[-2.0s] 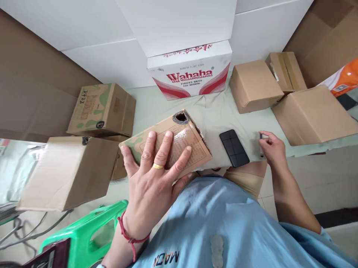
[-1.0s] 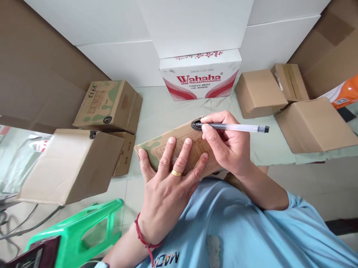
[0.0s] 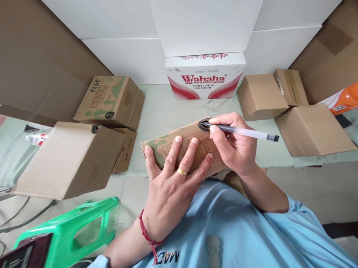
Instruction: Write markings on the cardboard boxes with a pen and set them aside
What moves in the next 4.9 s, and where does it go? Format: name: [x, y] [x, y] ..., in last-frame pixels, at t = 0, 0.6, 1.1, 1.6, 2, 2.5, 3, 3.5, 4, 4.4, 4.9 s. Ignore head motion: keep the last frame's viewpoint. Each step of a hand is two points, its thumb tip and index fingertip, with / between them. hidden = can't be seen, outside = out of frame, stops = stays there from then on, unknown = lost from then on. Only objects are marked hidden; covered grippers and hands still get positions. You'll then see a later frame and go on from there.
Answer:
cardboard box with green coconut print: [183, 151] [183, 151] [183, 150] [184, 149] [179, 144] [188, 129] [188, 129] [192, 133] [201, 146] [202, 153] [189, 170]
pen: [242, 131] [244, 129] [249, 129] [250, 137] [271, 141] [268, 157] [266, 154] [260, 148] stops
black smartphone: [238, 153] [238, 153] [238, 153] [238, 153] [238, 153] [238, 153] [238, 153] [237, 152] [238, 152] [245, 150] [239, 177]
left hand: [201, 173]/[212, 156] [202, 173]/[212, 156] [202, 173]/[212, 156] [203, 172]/[212, 155] [194, 167]/[200, 145] [187, 145]/[179, 114] [179, 149]/[170, 111] [192, 155]/[178, 120] [198, 169]/[193, 135] [201, 172]/[199, 138] [207, 177]/[200, 150]
right hand: [212, 128]/[209, 125] [216, 124]/[214, 121] [222, 122]/[221, 123] [221, 131]/[221, 135] [256, 131]/[253, 126] [265, 155]/[260, 149] [267, 155]/[263, 144] [231, 163]/[243, 151] [234, 163]/[243, 153] [237, 160]/[249, 145] [212, 178]/[240, 149]

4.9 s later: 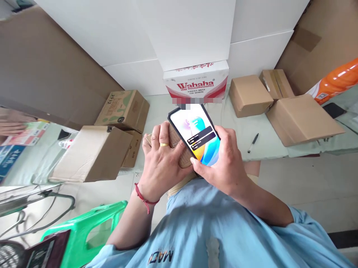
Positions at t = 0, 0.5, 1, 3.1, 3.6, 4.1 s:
cardboard box with green coconut print: [172, 145] [180, 144] [143, 162] [271, 124] [268, 126] [268, 126]
pen: [253, 142] [253, 142] [253, 142] [313, 143] [247, 167] [237, 158]
black smartphone: [197, 136] [230, 130] [212, 145] [214, 139] stops
left hand: [194, 160]/[188, 138] [183, 165]/[177, 135] [131, 189]/[88, 167] [253, 139]/[251, 126] [132, 168]/[135, 171] [53, 174]/[70, 174]
right hand: [195, 156]/[210, 126] [218, 144]/[240, 125] [212, 155]/[219, 143] [309, 140]/[315, 144] [235, 158]/[245, 167] [224, 152]/[229, 158]

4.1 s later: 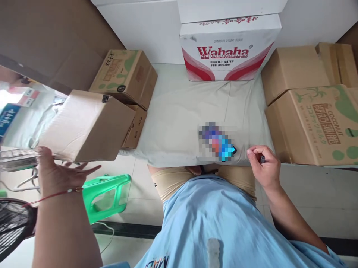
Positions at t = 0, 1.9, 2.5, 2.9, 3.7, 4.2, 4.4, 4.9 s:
pen: [262, 159] [252, 146] [253, 145] [257, 148] [258, 177] [267, 169] [265, 160] [259, 150]
plain taped cardboard box with torn corner: [87, 127] [199, 144] [193, 150] [199, 155] [188, 144] [208, 145] [202, 146] [194, 154]
left hand: [38, 145]/[62, 146] [162, 155]/[168, 146] [166, 159]/[166, 151] [163, 162]/[155, 152] [165, 159]/[171, 145] [151, 147]/[170, 146] [153, 148]/[166, 148] [162, 163]/[163, 156]
right hand: [248, 150]/[252, 158] [240, 143]/[237, 137] [239, 148]/[242, 139] [265, 143]/[245, 148] [243, 175]/[232, 151] [237, 164]/[232, 149] [240, 153]/[236, 140] [240, 144]/[237, 140]

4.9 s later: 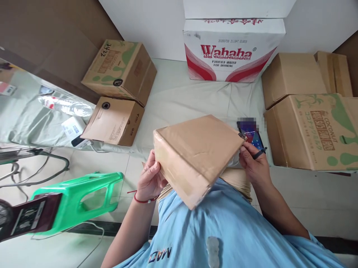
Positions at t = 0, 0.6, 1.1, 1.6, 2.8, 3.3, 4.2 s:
pen: [259, 153] [254, 170] [255, 157] [262, 156] [252, 154] [244, 154] [239, 150]
plain taped cardboard box with torn corner: [199, 158] [191, 139] [205, 137] [211, 136] [196, 145] [191, 148] [190, 141]
left hand: [160, 163]/[161, 156] [160, 146]/[162, 159] [166, 145]/[168, 149] [187, 181]/[184, 158] [143, 159]/[151, 155] [163, 167]/[152, 142] [161, 149]/[157, 145]
right hand: [240, 147]/[236, 142] [232, 164]/[226, 155] [244, 150]/[235, 144] [247, 151]/[243, 144] [233, 150]/[228, 133] [228, 154]/[221, 147] [239, 149]/[229, 135]

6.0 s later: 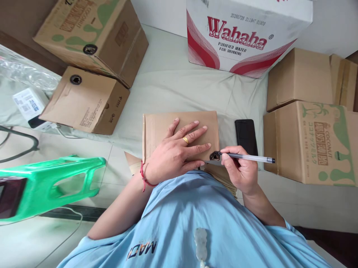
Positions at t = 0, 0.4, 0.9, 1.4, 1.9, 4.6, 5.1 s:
pen: [247, 157] [252, 160] [241, 163] [254, 163] [232, 160] [211, 145] [211, 145]
plain taped cardboard box with torn corner: [181, 139] [181, 139] [181, 139] [181, 139] [178, 136] [337, 85] [337, 85]
small flat brown cardboard box: [86, 100] [86, 100] [86, 100] [86, 100] [86, 100] [90, 102] [126, 122]
left hand: [203, 162]/[211, 146] [204, 162]/[210, 147] [204, 163]/[210, 147] [204, 163]/[210, 144] [175, 162]/[186, 123] [111, 114]/[50, 87] unknown
right hand: [222, 155]/[219, 154] [225, 157]/[222, 156] [219, 162]/[217, 163] [229, 158]/[226, 157] [236, 156]/[225, 147] unknown

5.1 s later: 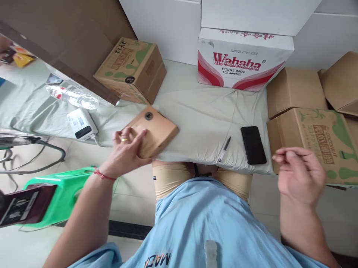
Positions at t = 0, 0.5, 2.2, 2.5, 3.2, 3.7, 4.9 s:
small flat brown cardboard box: [148, 130] [175, 146] [187, 141] [190, 147] [185, 147] [192, 143] [180, 157]
right hand: [286, 154]/[289, 153] [201, 148]/[203, 146] [220, 166]/[222, 145] [220, 162]/[220, 149] [219, 167]/[218, 149] [221, 166]/[224, 145] [219, 169]/[213, 151]

